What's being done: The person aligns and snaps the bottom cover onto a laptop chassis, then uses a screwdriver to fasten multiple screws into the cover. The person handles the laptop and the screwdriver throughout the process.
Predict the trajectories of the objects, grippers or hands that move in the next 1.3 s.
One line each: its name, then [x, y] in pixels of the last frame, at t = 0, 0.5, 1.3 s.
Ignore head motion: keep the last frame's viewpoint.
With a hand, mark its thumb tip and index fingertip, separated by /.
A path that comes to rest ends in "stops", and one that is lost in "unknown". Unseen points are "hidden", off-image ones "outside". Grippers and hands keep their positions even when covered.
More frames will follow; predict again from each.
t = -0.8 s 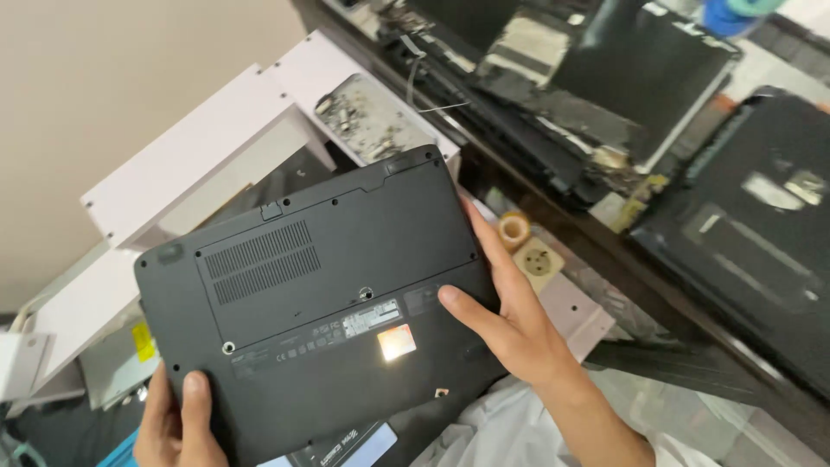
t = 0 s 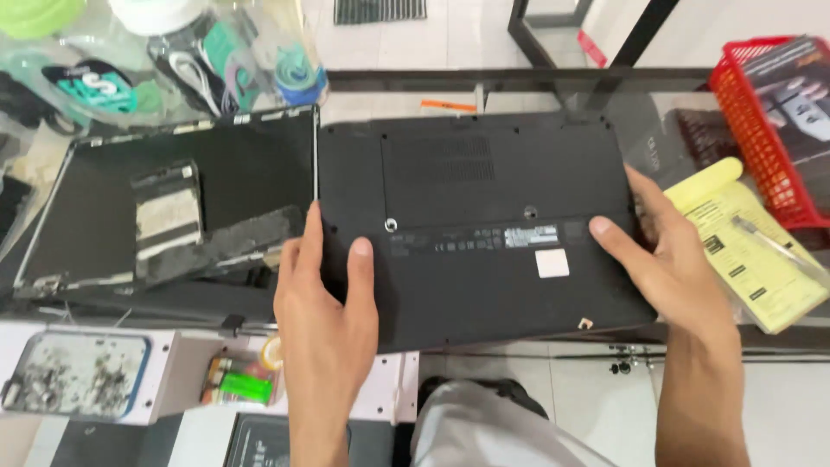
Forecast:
black laptop bottom cover: [482, 231] [545, 197] [523, 155]
left hand: [358, 244]/[317, 201] [432, 182]/[393, 144] [434, 144]/[384, 134]
right hand: [594, 223]/[611, 168] [655, 211]/[689, 165] [632, 152]/[682, 107]

